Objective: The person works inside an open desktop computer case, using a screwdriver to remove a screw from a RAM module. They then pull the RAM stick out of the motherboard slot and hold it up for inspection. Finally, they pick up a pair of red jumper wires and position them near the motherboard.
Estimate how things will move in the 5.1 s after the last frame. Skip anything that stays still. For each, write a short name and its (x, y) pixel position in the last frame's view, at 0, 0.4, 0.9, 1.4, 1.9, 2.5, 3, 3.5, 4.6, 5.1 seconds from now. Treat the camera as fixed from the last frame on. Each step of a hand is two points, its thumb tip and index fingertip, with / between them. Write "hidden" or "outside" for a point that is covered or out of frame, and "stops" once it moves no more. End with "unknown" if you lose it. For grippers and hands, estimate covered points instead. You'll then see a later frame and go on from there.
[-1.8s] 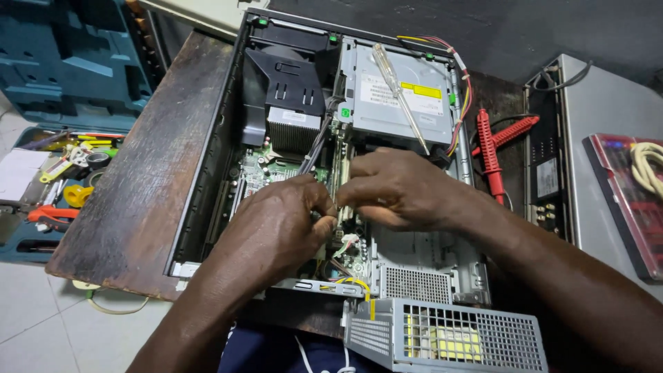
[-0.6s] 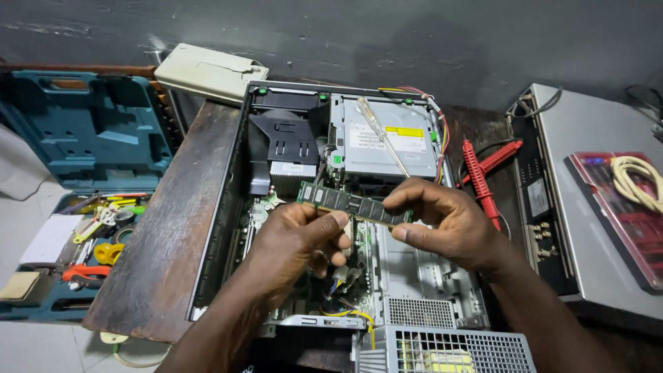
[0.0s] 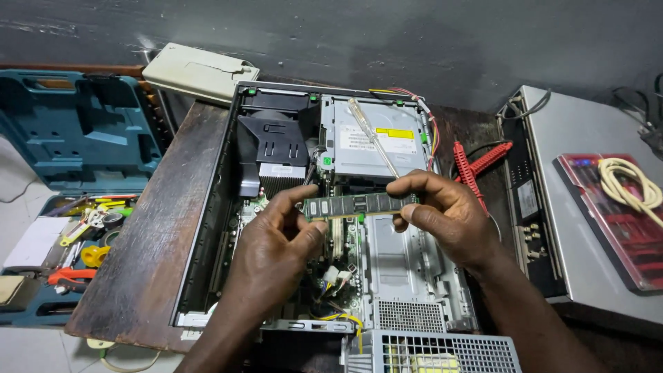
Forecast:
green RAM stick: (360, 204) (368, 206) (371, 205) (371, 199) (371, 200) (372, 201) (372, 201) (369, 203) (338, 207) (351, 206)
left hand: (320, 229)/(317, 192) (332, 234)/(330, 204) (337, 234)/(336, 214) (327, 226)/(323, 198) (327, 228)/(324, 203) (326, 228)/(323, 202) (318, 214)/(327, 237) (313, 213)/(329, 230) (347, 224)/(349, 230) (329, 228)/(323, 187)
right hand: (406, 209)/(390, 191) (410, 207)/(398, 181) (404, 211)/(403, 178) (406, 205)/(403, 177) (406, 208)/(404, 179) (405, 208)/(405, 179) (416, 187)/(401, 184) (411, 190)/(395, 170) (380, 230)/(367, 199) (397, 205)/(379, 195)

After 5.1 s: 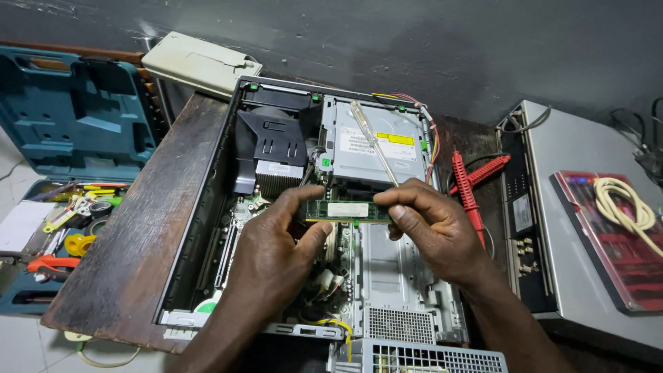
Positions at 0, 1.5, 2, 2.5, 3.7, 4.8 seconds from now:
left hand: (325, 231)/(321, 189) (329, 231)/(327, 207) stops
right hand: (395, 212)/(378, 201) (399, 209)/(382, 200) (399, 209)/(381, 201) (399, 209)/(382, 200) (399, 209)/(382, 201) (412, 196)/(396, 189)

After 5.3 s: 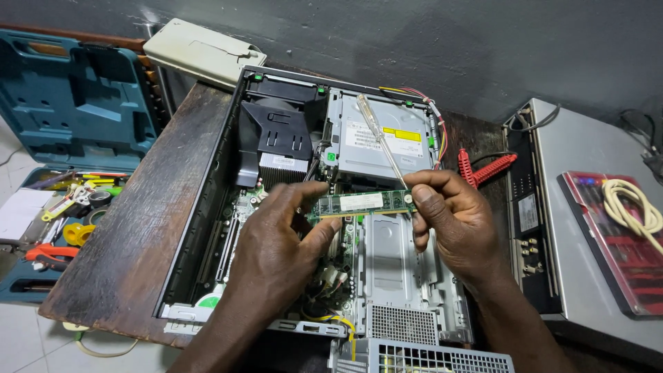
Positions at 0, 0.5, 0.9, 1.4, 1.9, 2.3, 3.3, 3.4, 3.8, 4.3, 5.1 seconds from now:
green RAM stick: (363, 203) (383, 200) (386, 217) (372, 205) (373, 226) (378, 213) (372, 212) (373, 215) (376, 200) (386, 199) (383, 191)
left hand: (336, 225)/(327, 189) (345, 235)/(354, 219) (362, 257)/(365, 255) (362, 246)/(356, 254) (377, 200)/(363, 219) (363, 207)/(375, 204) (363, 197)/(368, 209) (363, 203)/(364, 212) (356, 199)/(345, 180) (342, 195)/(349, 175) (335, 196)/(347, 178)
right hand: (420, 191)/(406, 183) (421, 200)/(411, 163) (404, 205)/(395, 176) (381, 233)/(377, 203) (384, 229)/(374, 219) (391, 216)/(380, 204) (388, 215)/(386, 201) (387, 219)/(384, 201) (393, 219)/(389, 192) (406, 212)/(399, 186) (416, 196)/(411, 175)

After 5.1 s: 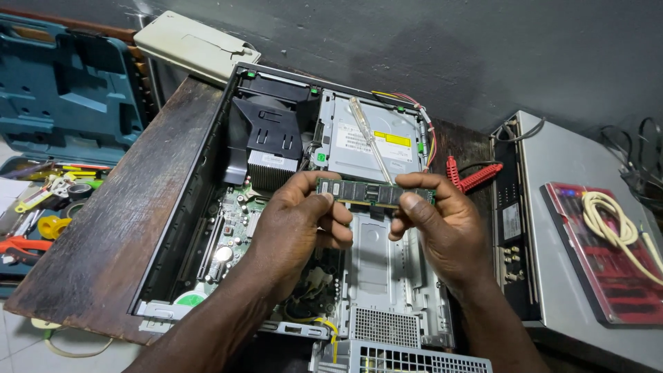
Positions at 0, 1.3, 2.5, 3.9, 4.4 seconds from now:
green RAM stick: (374, 194) (362, 199) (356, 200) (343, 137) (343, 137)
left hand: (326, 197)/(339, 179) (346, 187)/(350, 191) (335, 186)/(337, 195) (300, 222)/(311, 221) (295, 217)/(308, 213)
right hand: (406, 199)/(402, 179) (383, 215)/(382, 196) (366, 236)/(373, 203) (450, 137)/(449, 133) (438, 185)/(469, 169)

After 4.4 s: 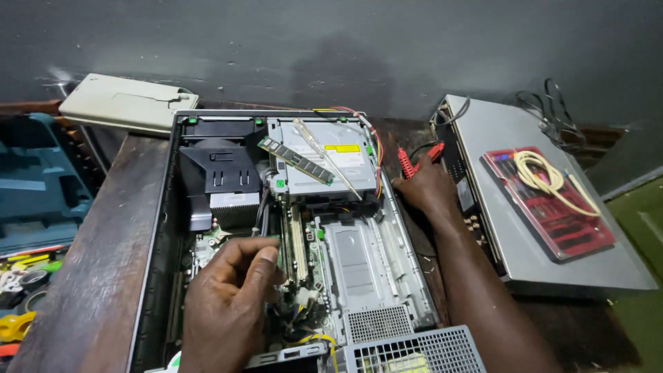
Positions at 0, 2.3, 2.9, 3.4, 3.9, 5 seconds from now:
red test probe: (406, 165) (559, 224) (413, 183) (385, 180) (389, 195) (377, 198)
red test probe: (434, 152) (221, 201) (135, 254) (147, 247) (142, 254) (141, 263)
left hand: (269, 253)/(280, 245) (239, 227)/(229, 203) (124, 272)/(100, 237) (145, 263)/(126, 238) (155, 265)/(133, 245) (155, 271)/(134, 254)
right hand: (395, 181)/(418, 159) (606, 173)/(593, 197) (454, 175)/(432, 141) (391, 177)/(392, 164) (390, 194)/(389, 181) (376, 193)/(376, 185)

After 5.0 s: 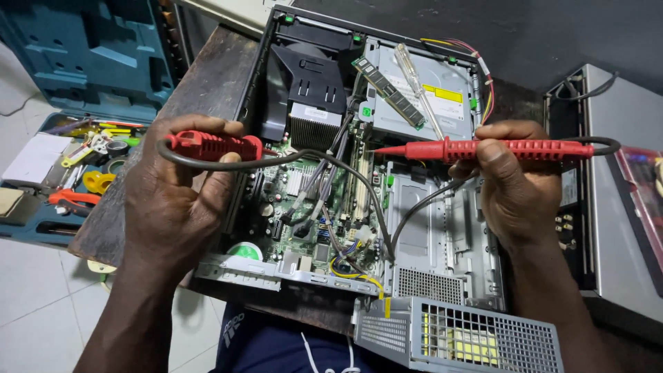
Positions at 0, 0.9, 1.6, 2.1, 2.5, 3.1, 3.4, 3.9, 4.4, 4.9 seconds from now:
red test probe: (487, 150) (420, 175) (468, 165) (454, 166) (445, 167) (440, 167) (445, 166) (444, 171) stops
right hand: (486, 144)/(487, 136) (401, 188)/(400, 165) (447, 169)/(453, 151) (435, 171)/(438, 157) (423, 173)/(429, 156) (419, 170)/(425, 152) (424, 172)/(432, 153) (424, 180)/(430, 160) (423, 182)/(429, 162) (420, 182)/(426, 163)

